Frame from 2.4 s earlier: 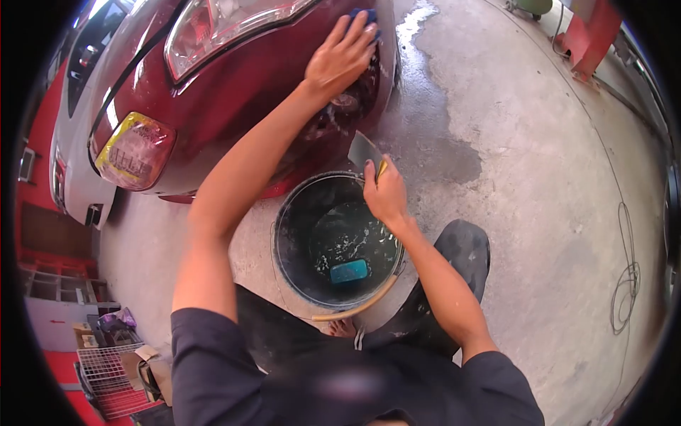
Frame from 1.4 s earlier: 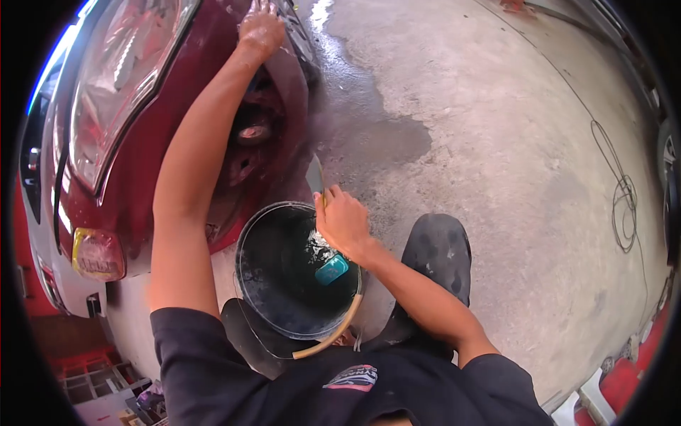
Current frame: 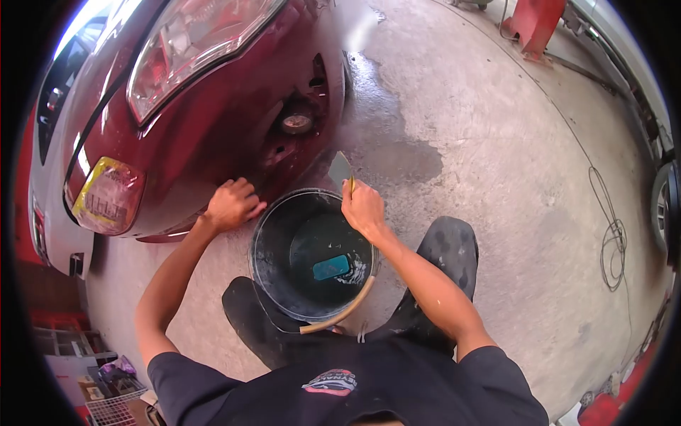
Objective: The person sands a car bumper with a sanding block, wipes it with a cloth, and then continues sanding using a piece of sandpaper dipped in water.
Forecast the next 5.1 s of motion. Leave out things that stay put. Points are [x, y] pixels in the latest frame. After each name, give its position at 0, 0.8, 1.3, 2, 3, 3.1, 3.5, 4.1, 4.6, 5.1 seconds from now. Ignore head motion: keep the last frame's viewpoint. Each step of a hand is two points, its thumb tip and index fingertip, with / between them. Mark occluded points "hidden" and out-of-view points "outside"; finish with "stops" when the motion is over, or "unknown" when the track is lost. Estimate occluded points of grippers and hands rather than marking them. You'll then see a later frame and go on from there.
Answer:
blue cloth: hidden [310, 239] [271, 35] [332, 20] [281, 189] [261, 206] [167, 190] [227, 97] [303, 17] [324, 37]
left hand: [259, 208]/[253, 205] [320, 249]/[322, 233] [315, 55]/[302, 16] [340, 23]/[339, 15] [278, 211]/[291, 203] [261, 230]/[272, 222] [157, 184]/[152, 192] [240, 115]/[240, 79] [311, 18]/outside [336, 11]/outside

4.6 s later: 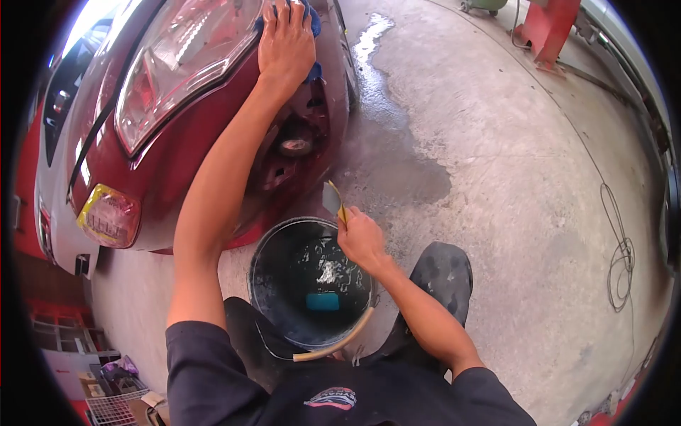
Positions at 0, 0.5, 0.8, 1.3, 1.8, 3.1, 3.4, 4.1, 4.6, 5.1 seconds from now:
blue cloth: [298, 32] [323, 51] [333, 83] [308, 190] [219, 244] [313, 279] stops
grey and yellow sandpaper: [333, 199] [335, 195] [335, 196] [337, 194] [337, 207] [308, 253] [322, 269] [323, 275] [322, 268] [323, 262]
left hand: [304, 34]/[297, 6] [336, 22]/[333, 5] [345, 92]/[347, 80] [300, 214]/[308, 207] [211, 244]/[206, 250] [168, 261]/[167, 261] [126, 332]/[117, 318] outside outside outside/[260, 419]
right hand: [339, 219]/[344, 218] [340, 216]/[345, 214] [340, 216]/[346, 215] [343, 215]/[347, 212] [343, 218]/[341, 181] [315, 258]/[315, 247] [331, 274]/[326, 266] [332, 280]/[323, 268] [329, 274]/[322, 260] [330, 266]/[326, 254]

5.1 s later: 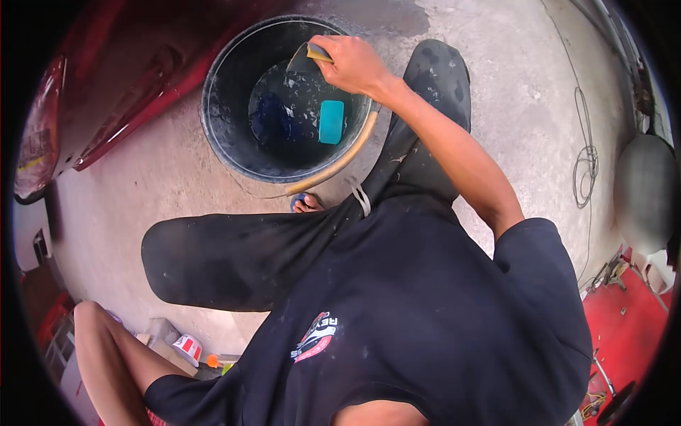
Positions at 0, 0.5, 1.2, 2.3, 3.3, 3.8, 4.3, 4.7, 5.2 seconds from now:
grey and yellow sandpaper: [308, 58] [309, 56] [309, 57] [312, 53] [309, 52] [310, 54] [309, 52] [311, 51] [330, 38]
left hand: [259, 337]/[294, 279] [271, 351]/[300, 294] [278, 370]/[305, 319] [306, 349]/[332, 291] [320, 345]/[339, 284] [311, 358]/[330, 295] unknown
right hand: [317, 60]/[311, 47] [318, 58]/[314, 47] [319, 56]/[315, 42] [319, 58]/[316, 44] [320, 57]/[316, 42] [318, 57]/[315, 42] [324, 58]/[318, 42] [330, 59]/[323, 42] [341, 28]/[327, 32]

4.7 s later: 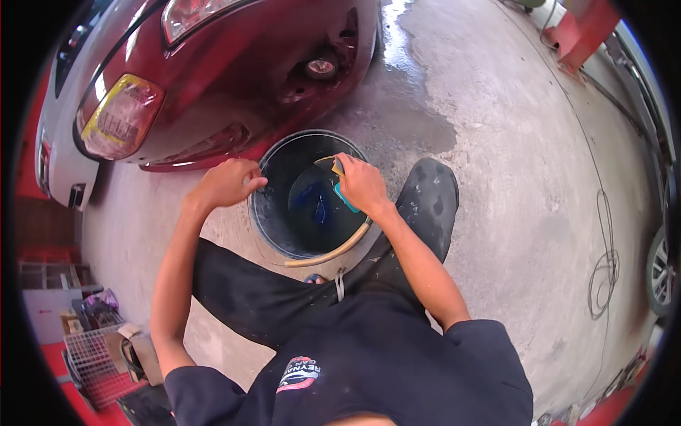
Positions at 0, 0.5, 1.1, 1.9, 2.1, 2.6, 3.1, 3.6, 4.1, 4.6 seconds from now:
blue cloth: [313, 201] [313, 201] [313, 198] [261, 218] [249, 214] [249, 214] [249, 214] hidden hidden hidden
grey and yellow sandpaper: [330, 165] [340, 159] [358, 142] [245, 209] [216, 210] [214, 192] [214, 179] [295, 94] [280, 88] [279, 85]
black bucket: [312, 195] [311, 198] [316, 193] [230, 218] [215, 218] stops
left hand: [265, 183]/[254, 182] [265, 186]/[250, 177] [268, 184]/[268, 175] [192, 203]/[200, 200] [179, 203]/[188, 202] [178, 188]/[190, 205] [120, 133]/[127, 132] [121, 7]/[122, 2] [115, 13]/[118, 5] [114, 11]/[119, 4]
right hand: [342, 174]/[340, 159] [347, 153]/[340, 153] [372, 146]/[381, 128] [250, 210]/[259, 190] [217, 217]/[217, 194] [242, 219]/[245, 219] [220, 190]/[223, 188] [298, 97]/[299, 89] [263, 86]/[283, 70] [275, 74]/[298, 58]

